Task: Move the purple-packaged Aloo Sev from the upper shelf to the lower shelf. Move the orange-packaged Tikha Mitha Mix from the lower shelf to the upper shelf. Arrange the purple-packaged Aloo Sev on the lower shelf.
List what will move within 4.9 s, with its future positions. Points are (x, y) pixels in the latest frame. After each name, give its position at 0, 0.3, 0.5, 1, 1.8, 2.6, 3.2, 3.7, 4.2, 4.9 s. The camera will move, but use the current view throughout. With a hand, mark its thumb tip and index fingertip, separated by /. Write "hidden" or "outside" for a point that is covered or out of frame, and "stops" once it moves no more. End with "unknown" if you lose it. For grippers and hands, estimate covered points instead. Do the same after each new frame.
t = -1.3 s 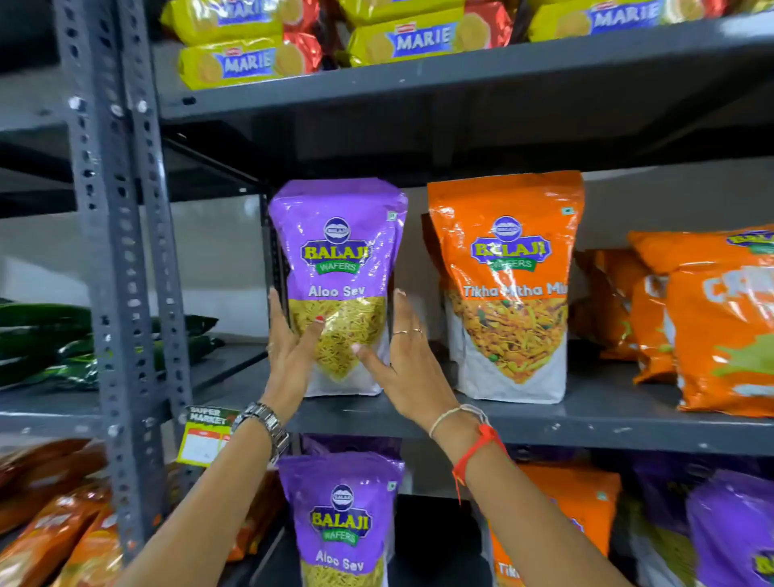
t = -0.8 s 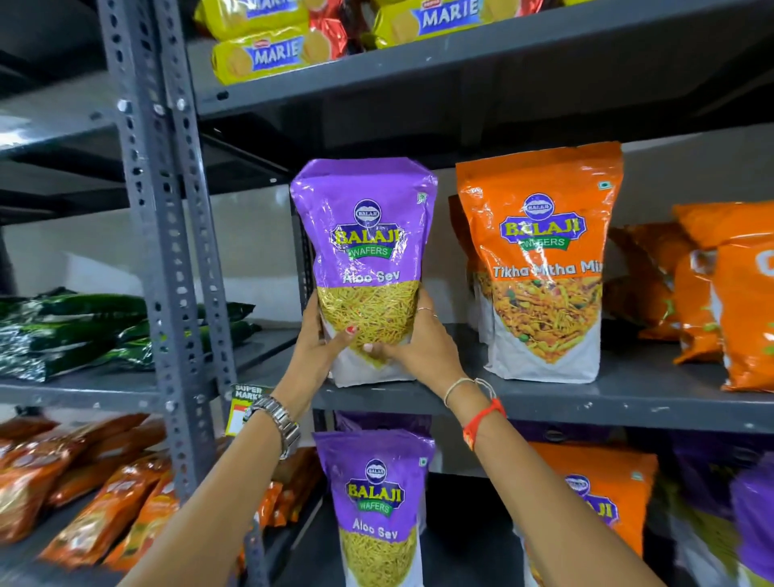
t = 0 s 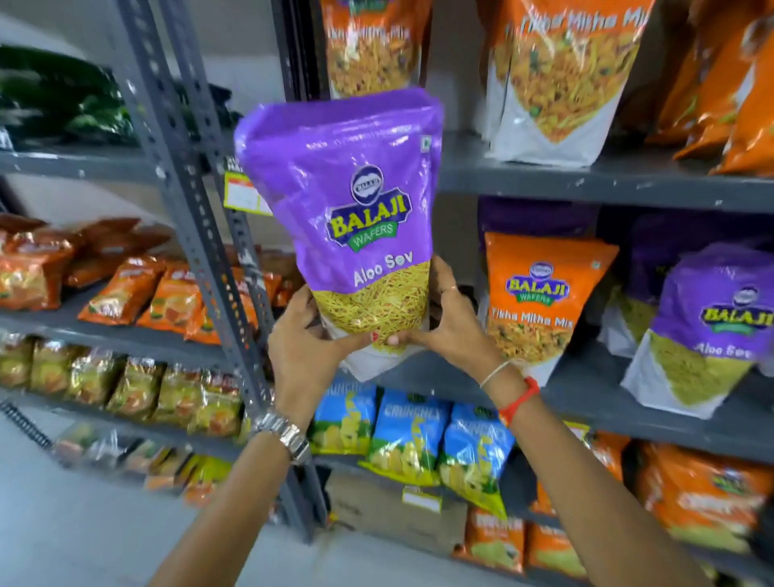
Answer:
purple Balaji Aloo Sev pouch: (366, 248) (405, 318) (424, 316) (424, 301) stops
orange Balaji Tikha Mitha Mix pouch: (535, 307) (535, 307) (535, 307) (535, 307) (529, 315) (488, 242) outside (365, 46) (359, 143) (359, 143)
left hand: (376, 340)/(336, 289) (408, 384)/(369, 352) (428, 373)/(390, 352) (432, 352)/(393, 335) (505, 347)/(491, 325) (451, 295)/(453, 268) (360, 40)/(357, 41) (336, 76)/(329, 82) (316, 87)/(297, 73) (412, 344)/(396, 333)
right hand: (384, 343)/(418, 255) (414, 394)/(433, 332) (432, 388)/(446, 337) (434, 354)/(458, 321) (511, 360)/(553, 336) (485, 323)/(534, 281) (389, 72)/(440, 33) (365, 99)/(398, 78) (404, 129)/(437, 93) (431, 327)/(450, 316)

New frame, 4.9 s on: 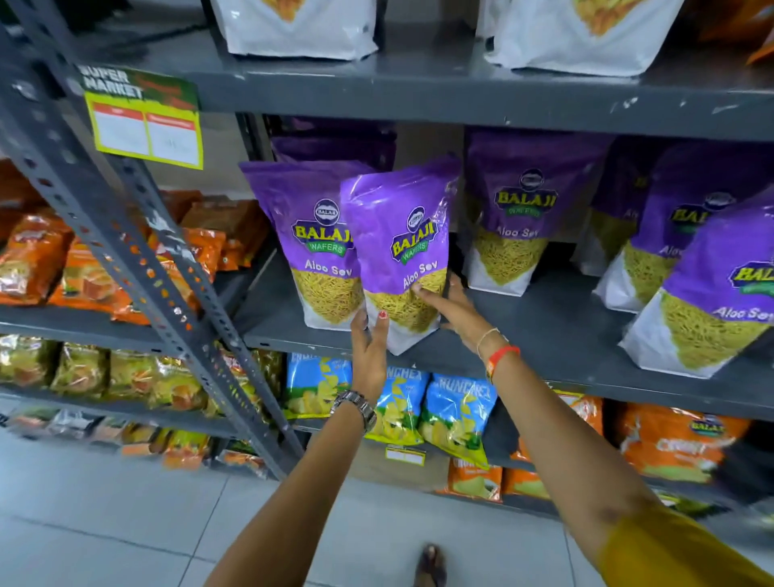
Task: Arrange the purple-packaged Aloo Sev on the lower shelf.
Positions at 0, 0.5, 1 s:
purple Balaji Aloo Sev pouch: (408, 260) (450, 258) (525, 266)
left hand: (387, 315)/(369, 300) (413, 295)/(412, 286) (482, 292)/(477, 293)
right hand: (410, 291)/(433, 273) (442, 285)/(459, 276) (513, 293)/(535, 295)

